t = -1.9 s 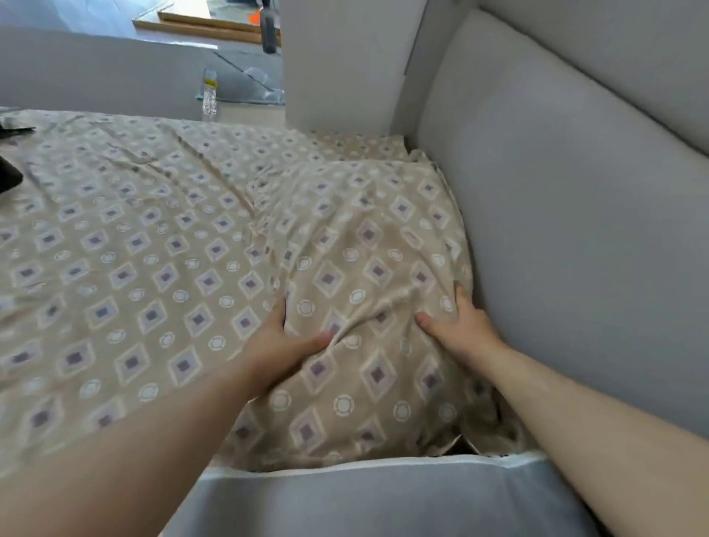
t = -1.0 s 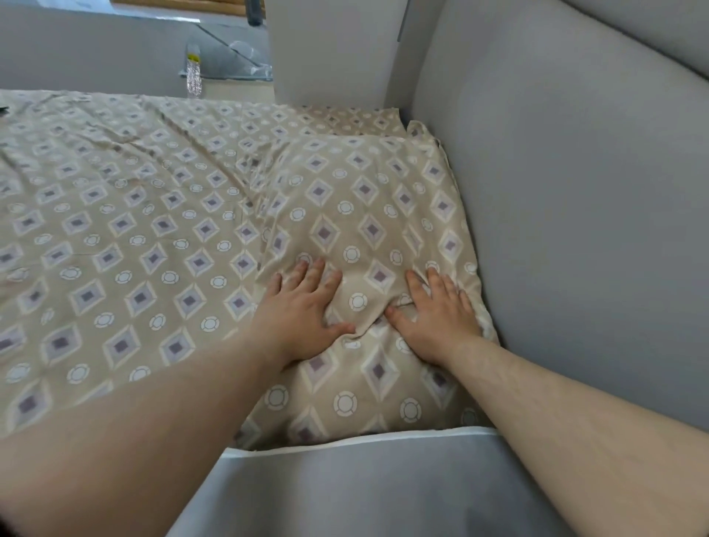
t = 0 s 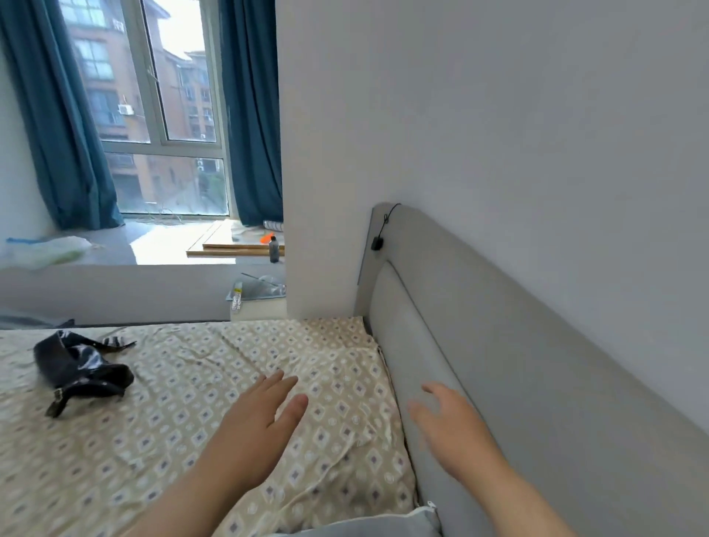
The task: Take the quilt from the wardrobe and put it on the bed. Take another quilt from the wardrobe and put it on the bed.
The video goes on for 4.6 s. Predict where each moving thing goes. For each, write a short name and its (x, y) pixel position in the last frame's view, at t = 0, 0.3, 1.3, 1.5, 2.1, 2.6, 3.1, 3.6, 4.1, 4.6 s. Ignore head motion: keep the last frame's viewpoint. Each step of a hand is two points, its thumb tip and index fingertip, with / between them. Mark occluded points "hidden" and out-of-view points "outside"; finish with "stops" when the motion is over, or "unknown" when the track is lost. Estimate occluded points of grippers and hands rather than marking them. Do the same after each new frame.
left hand: (303, 392)/(299, 368) (224, 451)/(267, 427) unknown
right hand: (407, 398)/(418, 377) (485, 520)/(500, 453) unknown

